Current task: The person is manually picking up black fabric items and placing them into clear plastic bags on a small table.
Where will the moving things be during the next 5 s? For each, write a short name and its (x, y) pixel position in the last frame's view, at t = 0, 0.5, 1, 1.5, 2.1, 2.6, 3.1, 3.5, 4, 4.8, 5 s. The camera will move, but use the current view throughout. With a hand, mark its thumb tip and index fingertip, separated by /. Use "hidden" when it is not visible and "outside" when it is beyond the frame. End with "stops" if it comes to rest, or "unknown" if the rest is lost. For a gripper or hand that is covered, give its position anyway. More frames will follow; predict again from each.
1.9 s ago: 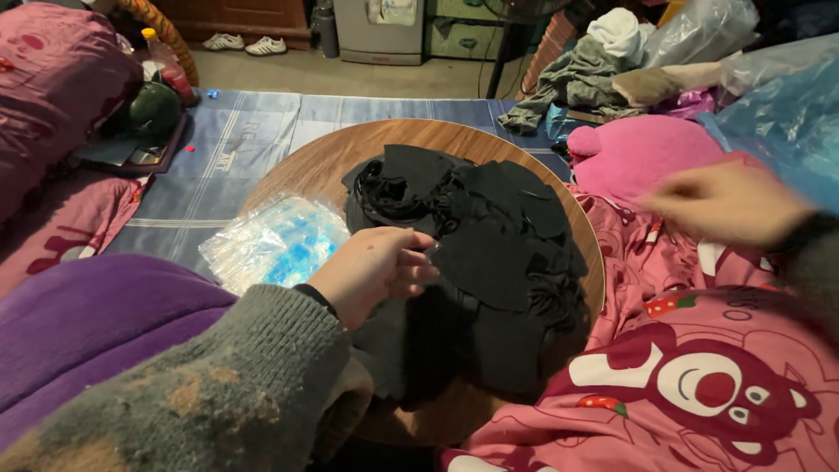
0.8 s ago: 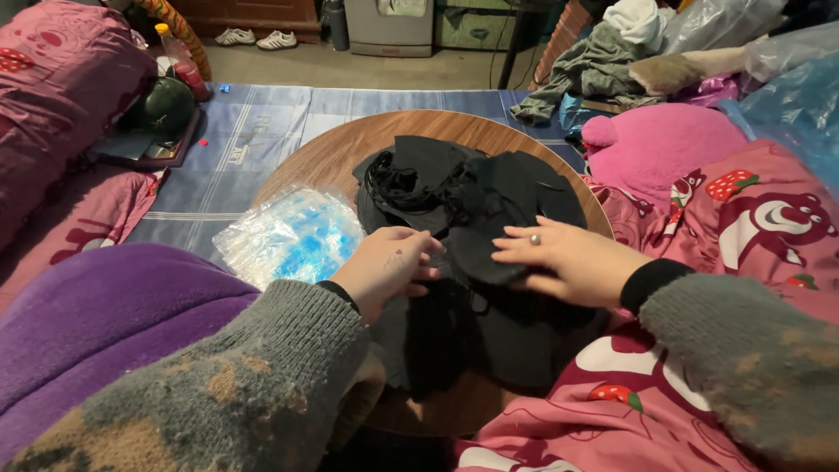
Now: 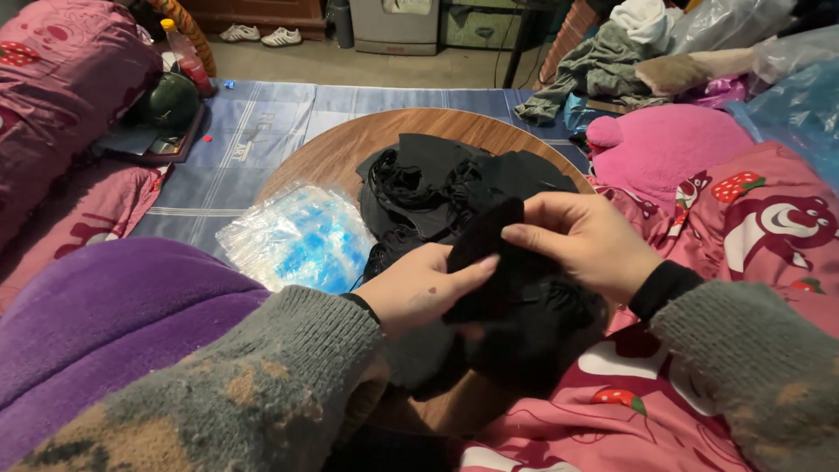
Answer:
black fabric face mask: (482, 249) (438, 205) (433, 208) (432, 209) (427, 207) (415, 190) (428, 200) (439, 209) (454, 221) hidden hidden
black fabric face mask: hidden (505, 262) (505, 262) (505, 262) (505, 262) (508, 235) (524, 246) (519, 236) (508, 221) (483, 237) (483, 238)
left hand: (491, 257)/(486, 288) (434, 189)/(457, 225) (431, 190)/(456, 224) (425, 194)/(450, 225) (423, 194)/(444, 222) (408, 198)/(424, 208) (463, 261)/(496, 215) (470, 240)/(477, 239) (467, 216)/(486, 252) (433, 182)/(487, 217) (433, 182)/(485, 213)
right hand: (503, 236)/(496, 226) (532, 209)/(529, 203) (519, 223)/(520, 208) (516, 234)/(537, 200) (514, 275)/(515, 221) (521, 223)/(526, 226) (543, 212)/(531, 198) (530, 212)/(517, 203) (538, 188)/(545, 178) (510, 214)/(515, 207) (509, 216)/(514, 209)

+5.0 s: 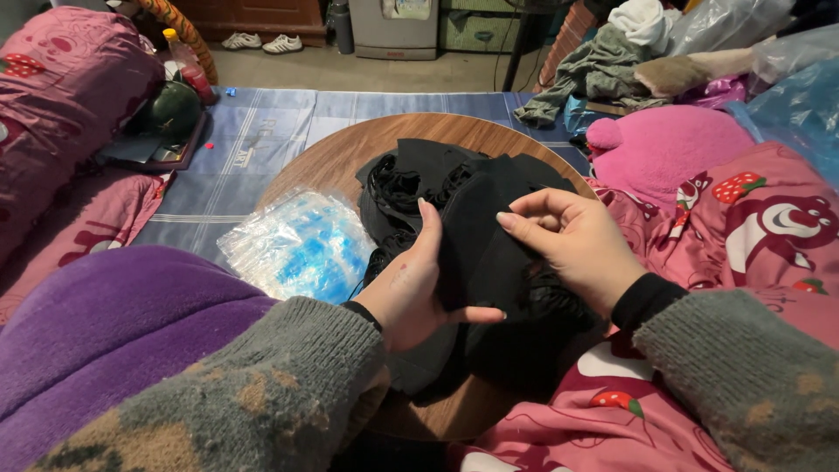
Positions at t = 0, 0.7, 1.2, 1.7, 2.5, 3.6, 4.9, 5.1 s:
black fabric face mask: (482, 243) (483, 240) (469, 232) (431, 211) (442, 221) (439, 226) (434, 218) (439, 225)
black fabric face mask: hidden hidden hidden (506, 200) (509, 199) (503, 185) (526, 201) (569, 170)
left hand: (431, 188)/(484, 218) (483, 219)/(495, 229) (460, 211)/(480, 231) (409, 192)/(427, 204) (423, 201)/(438, 212) (427, 206)/(442, 222) (424, 203)/(436, 217) (431, 214)/(448, 220)
right hand: (509, 221)/(514, 213) (509, 218)/(514, 215) (486, 235)/(501, 211) (518, 219)/(534, 206) (513, 238)/(538, 222) (519, 222)/(540, 222) (557, 169)/(576, 168) (611, 140)/(616, 143)

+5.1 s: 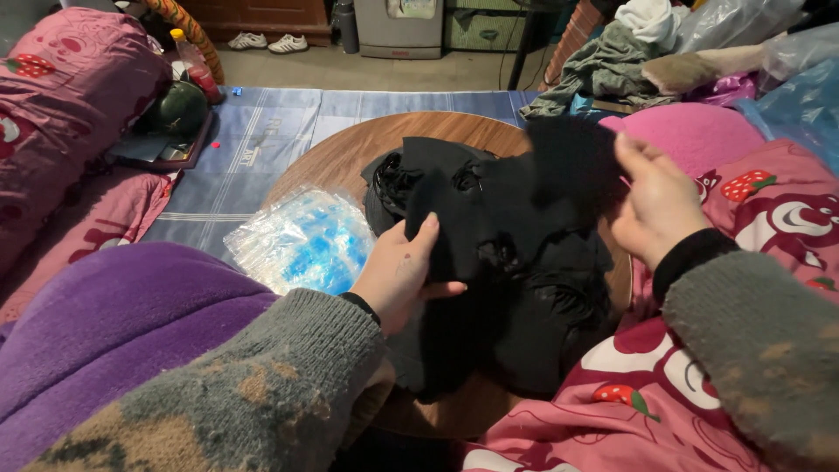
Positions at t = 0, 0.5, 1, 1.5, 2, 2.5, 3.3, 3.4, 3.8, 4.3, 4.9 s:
black fabric face mask: (574, 168) (487, 238) (494, 248) (481, 245) (476, 246) (460, 222) (443, 220) (444, 220) (445, 223) (450, 230) hidden
black fabric face mask: hidden hidden hidden hidden hidden hidden (524, 210) (524, 210) (526, 194) (525, 172) (484, 232)
left hand: (435, 212)/(452, 218) (457, 199)/(492, 228) (451, 194)/(496, 234) (492, 231)/(493, 252) (488, 236)/(485, 248) (450, 198)/(451, 219) (441, 198)/(457, 220) (442, 198)/(457, 222) (439, 199)/(452, 222) (443, 195)/(461, 220) (419, 181)/(487, 218)
right hand: (617, 138)/(622, 141) (512, 201)/(512, 162) (508, 210)/(521, 178) (491, 212)/(481, 180) (482, 228)/(473, 190) (511, 248)/(504, 216) (521, 244)/(560, 202) (522, 242)/(562, 200) (530, 184)/(548, 173) (554, 161)/(551, 151) (501, 204)/(510, 197)

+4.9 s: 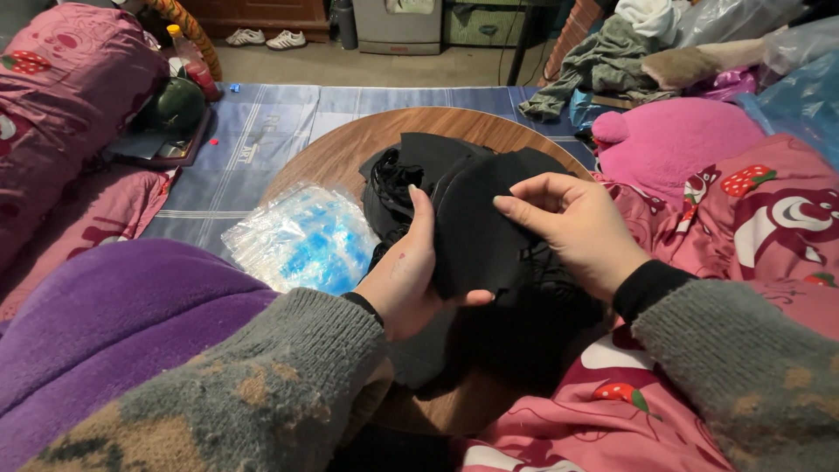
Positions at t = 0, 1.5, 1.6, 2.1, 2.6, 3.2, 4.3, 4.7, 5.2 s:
black fabric face mask: (482, 229) (472, 238) (470, 237) (424, 201) (428, 209) (420, 200) (424, 202) stops
black fabric face mask: hidden hidden hidden (510, 184) (508, 196) (529, 166) (528, 219) (519, 222) (519, 226)
left hand: (417, 178)/(486, 215) (490, 231)/(485, 259) (487, 227)/(484, 261) (412, 182)/(426, 203) (418, 185)/(434, 209) (408, 179)/(429, 207) (411, 181)/(430, 208) (413, 184)/(434, 208) (415, 187)/(432, 210)
right hand: (500, 201)/(509, 194) (473, 231)/(461, 187) (473, 231)/(461, 187) (510, 216)/(508, 199) (522, 220)/(551, 211) (569, 170)/(561, 168) (543, 221)/(570, 200) (552, 213)/(566, 195) (547, 221)/(556, 201)

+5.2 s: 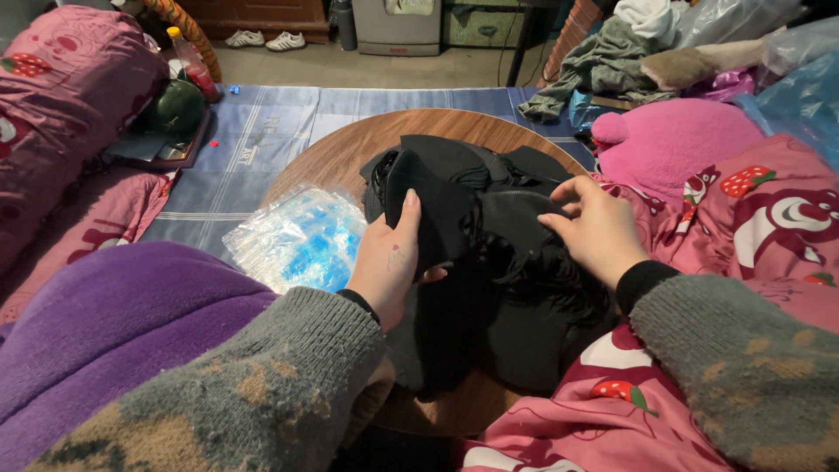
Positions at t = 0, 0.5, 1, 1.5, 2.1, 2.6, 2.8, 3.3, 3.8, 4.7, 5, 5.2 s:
black fabric face mask: (427, 207) (426, 208) (450, 226) hidden hidden hidden hidden hidden hidden hidden hidden hidden
black fabric face mask: (519, 226) (527, 211) (513, 226) (486, 236) (483, 233) (472, 236) (473, 237) (463, 219) (419, 195) (430, 202) stops
black fabric face mask: hidden hidden hidden hidden hidden hidden hidden hidden (517, 216) (520, 222) (523, 212) (536, 181)
left hand: (416, 187)/(433, 210) (415, 185)/(430, 210) (438, 180)/(473, 219) (430, 173)/(496, 211) (493, 218)/(496, 246) (490, 229)/(484, 260) (482, 238)/(482, 260) (468, 212)/(464, 245) (409, 170)/(426, 201) (422, 178)/(441, 211) stops
right hand: (547, 221)/(556, 201) (557, 183)/(578, 180) (524, 173)/(515, 151) (503, 185)/(514, 189) (502, 184)/(497, 154) (484, 211)/(467, 186) (481, 213)/(465, 181) (483, 231)/(486, 168) (526, 225)/(553, 200) (531, 239)/(554, 203) (530, 224)/(550, 208) (554, 160)/(567, 157)

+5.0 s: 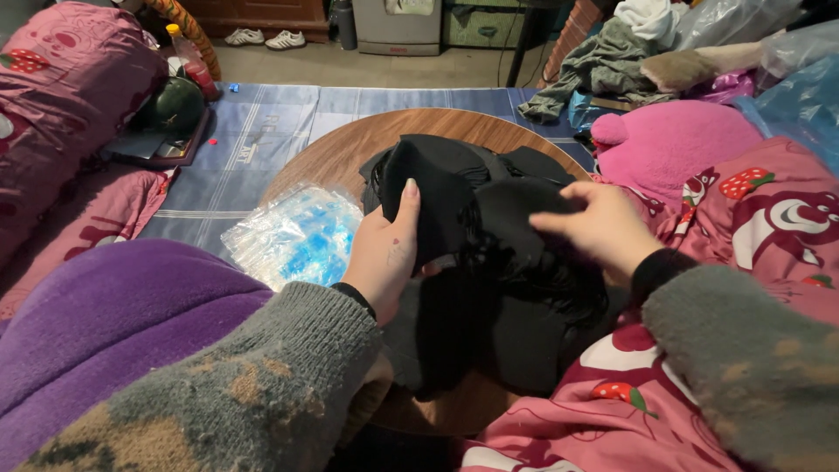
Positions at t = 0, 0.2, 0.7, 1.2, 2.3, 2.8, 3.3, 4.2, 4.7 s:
black fabric face mask: (426, 199) (425, 205) (440, 212) hidden hidden hidden hidden hidden hidden
black fabric face mask: (522, 212) (535, 181) (499, 219) (482, 238) (471, 243) (437, 209) (438, 211) (446, 216) (443, 215)
left hand: (417, 176)/(437, 212) (419, 179)/(438, 215) (445, 180)/(473, 227) (430, 174)/(493, 226) (488, 239)/(480, 275) (429, 177)/(446, 214) (436, 179)/(445, 210) (438, 185)/(453, 219) (438, 185)/(452, 219)
right hand: (529, 224)/(549, 208) (554, 161)/(567, 158) (518, 185)/(523, 173) (499, 203)/(506, 192) (476, 238)/(462, 199) (511, 237)/(507, 209) (528, 239)/(562, 207) (527, 247)/(560, 209) (534, 218)/(548, 211)

